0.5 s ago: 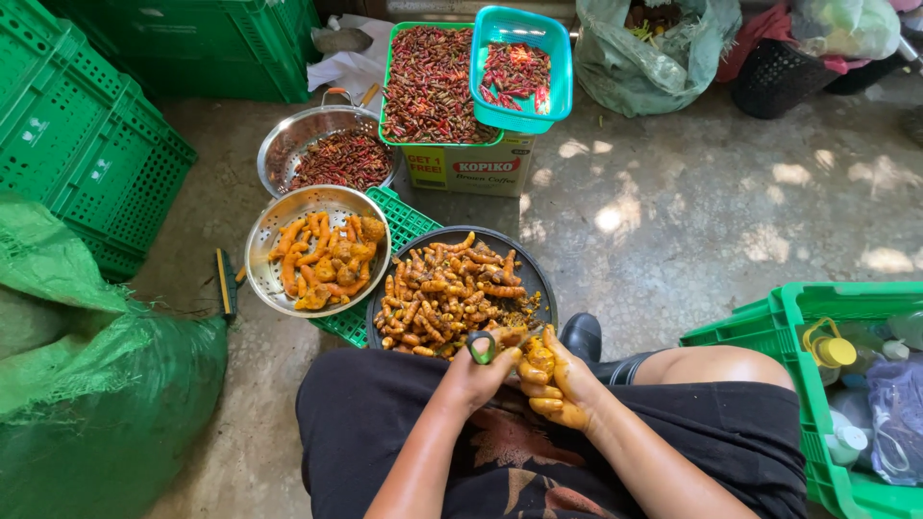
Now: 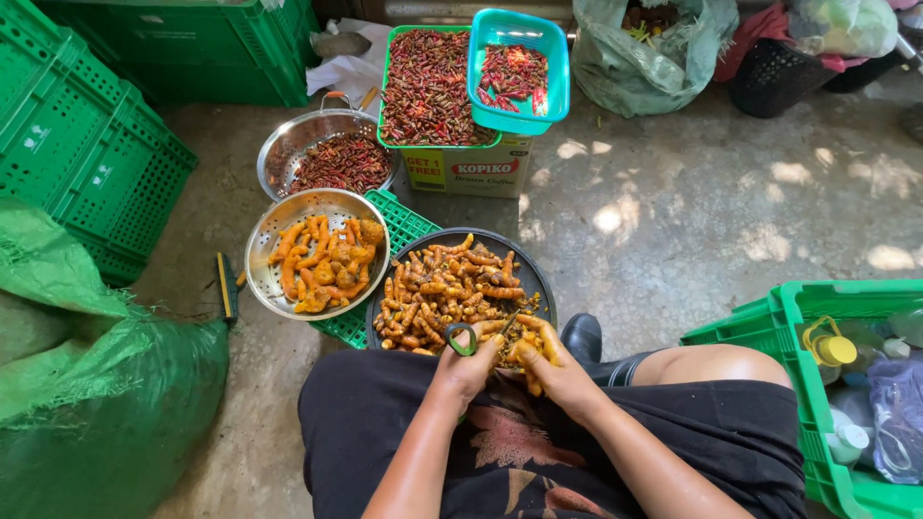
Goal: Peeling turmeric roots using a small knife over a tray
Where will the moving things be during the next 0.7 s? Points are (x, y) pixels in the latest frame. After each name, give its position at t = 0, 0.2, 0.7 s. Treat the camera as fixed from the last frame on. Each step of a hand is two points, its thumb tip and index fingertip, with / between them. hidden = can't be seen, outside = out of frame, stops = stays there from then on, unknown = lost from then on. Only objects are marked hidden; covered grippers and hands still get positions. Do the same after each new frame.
left hand: (503, 337)/(509, 326) (525, 349)/(522, 332) (516, 350)/(526, 339)
right hand: (525, 339)/(514, 321) (515, 354)/(519, 327) (519, 359)/(519, 335)

